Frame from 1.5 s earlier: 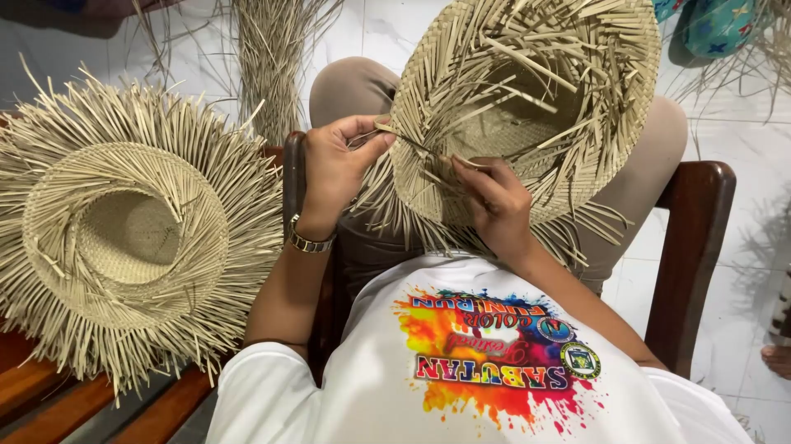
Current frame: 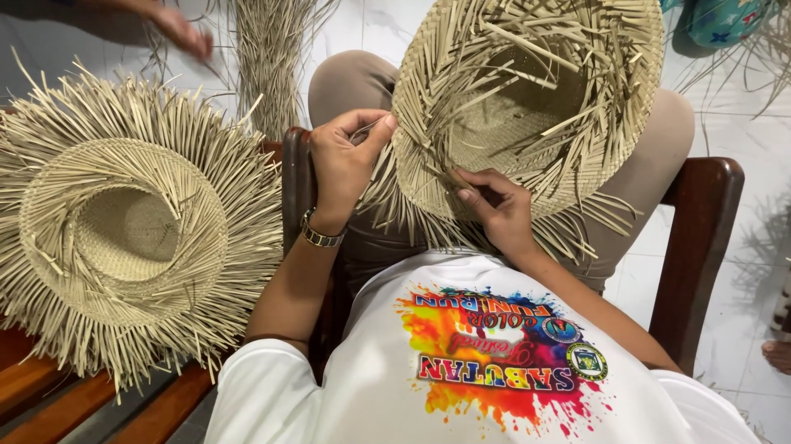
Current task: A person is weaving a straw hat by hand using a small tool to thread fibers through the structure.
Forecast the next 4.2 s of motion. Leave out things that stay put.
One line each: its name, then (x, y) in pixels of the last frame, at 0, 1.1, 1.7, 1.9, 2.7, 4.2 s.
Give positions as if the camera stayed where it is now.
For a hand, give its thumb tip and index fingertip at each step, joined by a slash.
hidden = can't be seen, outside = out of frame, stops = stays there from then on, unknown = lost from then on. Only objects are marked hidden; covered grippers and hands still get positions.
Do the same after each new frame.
wooden-handled weaving needle tool: (455, 179) (448, 185) (490, 162) (507, 106) (472, 90) (515, 64)
left hand: (394, 117)/(392, 116) (406, 130)/(400, 122) (398, 134)/(393, 119) (400, 137)/(397, 124) (406, 143)/(405, 131) (398, 135)/(394, 123)
right hand: (457, 190)/(459, 171) (436, 200)/(440, 194) (442, 146)/(442, 143) (500, 84)/(475, 60) (456, 101)/(467, 97) (471, 92)/(448, 92)

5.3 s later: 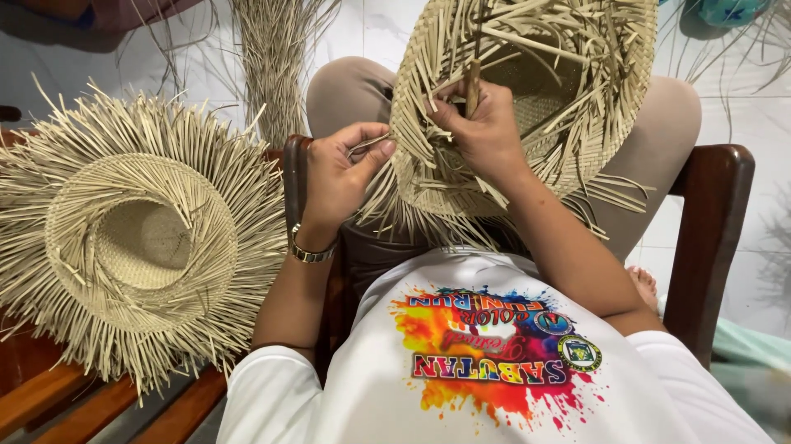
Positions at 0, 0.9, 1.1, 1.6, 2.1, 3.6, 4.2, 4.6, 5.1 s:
wooden-handled weaving needle tool: (476, 62) (502, 68) (495, 62) (516, 67) (457, 100) (512, 83) (476, 64) (512, 61) (486, 57)
right hand: (428, 104)/(435, 109) (433, 106)/(436, 97) (427, 110)/(435, 96) (448, 92)/(453, 89) (407, 141)/(425, 145) (471, 72)/(474, 67) (450, 84)/(455, 88) (441, 97)/(446, 76) (429, 106)/(437, 100)

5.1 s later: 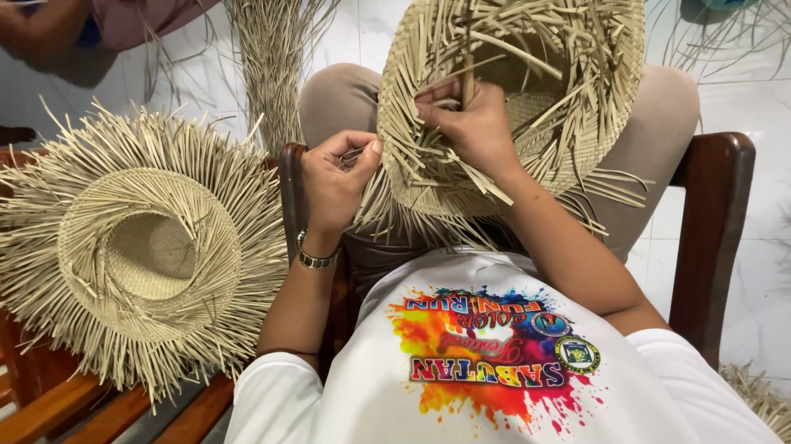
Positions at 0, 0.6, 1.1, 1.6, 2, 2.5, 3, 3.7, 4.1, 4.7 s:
wooden-handled weaving needle tool: (468, 58) (469, 71) (498, 74) (488, 78) (490, 74) (476, 84) (487, 81) (489, 72) (472, 86) (466, 81)
right hand: (415, 110)/(422, 104) (413, 120)/(424, 112) (422, 104)/(432, 103) (426, 119)/(424, 111) (431, 105)/(432, 106) (434, 133)/(430, 127) (423, 115)/(428, 104) (432, 92)/(432, 100) (412, 132)/(419, 129) (410, 125)/(421, 120)

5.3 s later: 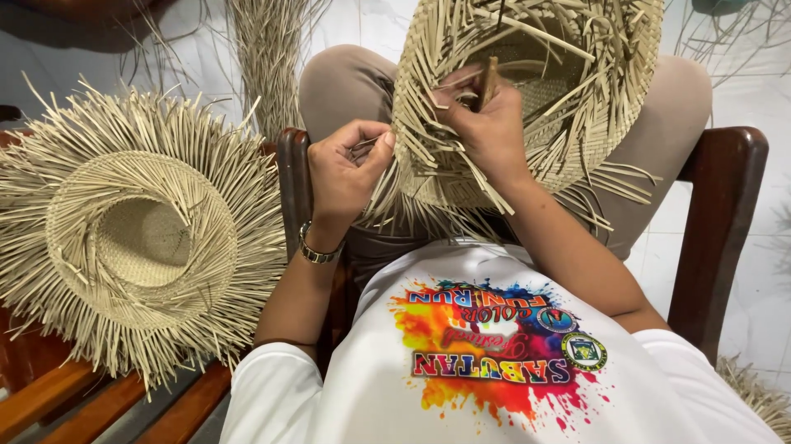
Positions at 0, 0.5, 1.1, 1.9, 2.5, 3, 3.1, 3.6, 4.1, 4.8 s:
wooden-handled weaving needle tool: (493, 58) (475, 90) (486, 73) (488, 69) (487, 64) (466, 99) (462, 102) (452, 109) (466, 96) (449, 109)
left hand: (391, 134)/(395, 142) (386, 128)/(393, 126) (381, 128)/(388, 126) (389, 132)/(393, 138) (383, 133)/(388, 136) (384, 134)/(387, 127) (388, 134)/(386, 124) (377, 132)/(377, 127) (386, 137)/(386, 127) (388, 127)/(389, 122)
right hand: (431, 95)/(441, 93) (404, 143)/(425, 137) (427, 124)/(413, 106) (414, 113)/(442, 81) (431, 93)/(447, 75) (416, 151)/(425, 107) (408, 148)/(420, 105) (403, 150)/(412, 116) (407, 132)/(420, 111) (478, 144)/(479, 135)

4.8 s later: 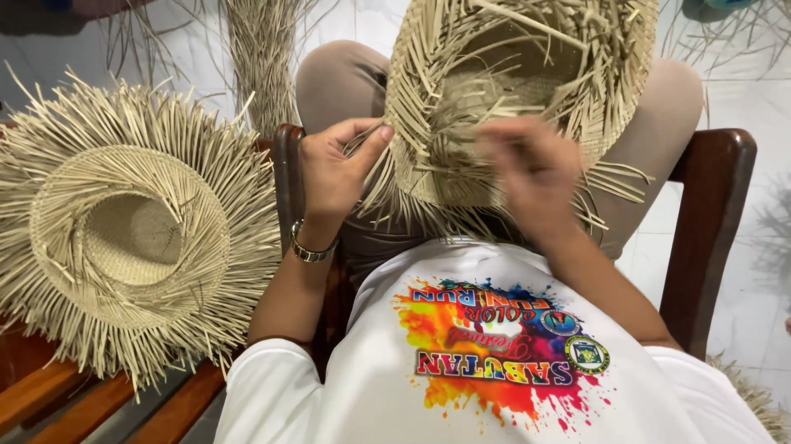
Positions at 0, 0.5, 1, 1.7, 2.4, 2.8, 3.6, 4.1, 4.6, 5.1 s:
wooden-handled weaving needle tool: (450, 106) (438, 116) (451, 106) (430, 153) (416, 143) stops
right hand: (479, 141)/(480, 132) (391, 132)/(410, 145) (410, 126)/(418, 131) (444, 174)/(421, 152) (429, 162)/(416, 144) (430, 166)/(419, 145) (432, 163)/(417, 142) (441, 167)/(427, 146) stops

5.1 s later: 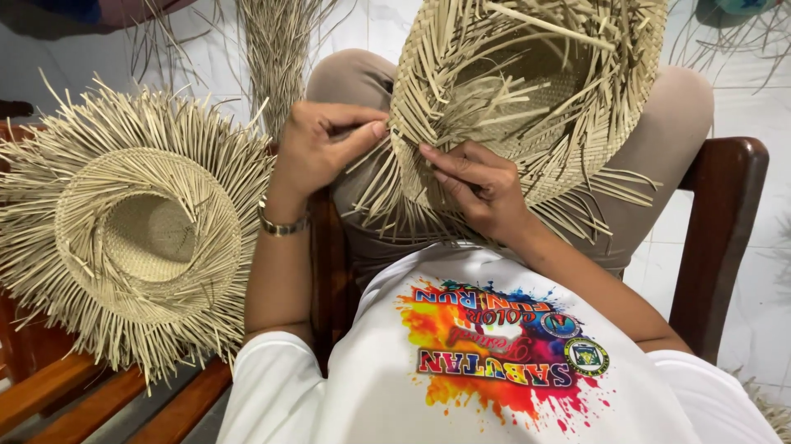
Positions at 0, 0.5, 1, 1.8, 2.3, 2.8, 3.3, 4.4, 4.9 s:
wooden-handled weaving needle tool: (420, 148) (422, 153) (424, 154) (422, 150) (420, 149) (421, 149) (423, 148) (443, 169) (501, 164)
left hand: (381, 130)/(387, 122) (379, 134)/(390, 124) (385, 132)/(392, 125) (392, 127)/(393, 120) (391, 124)/(399, 118) (391, 122)/(397, 120) (394, 119)/(401, 117) (387, 145)/(387, 126) (391, 134)/(392, 124)
right hand: (440, 171)/(427, 153) (441, 172)/(428, 154) (443, 174)/(429, 156) (439, 171)/(425, 150) (436, 170)/(422, 149) (436, 167)/(422, 149) (441, 167)/(424, 147) (435, 171)/(425, 147) (461, 157)/(461, 154)

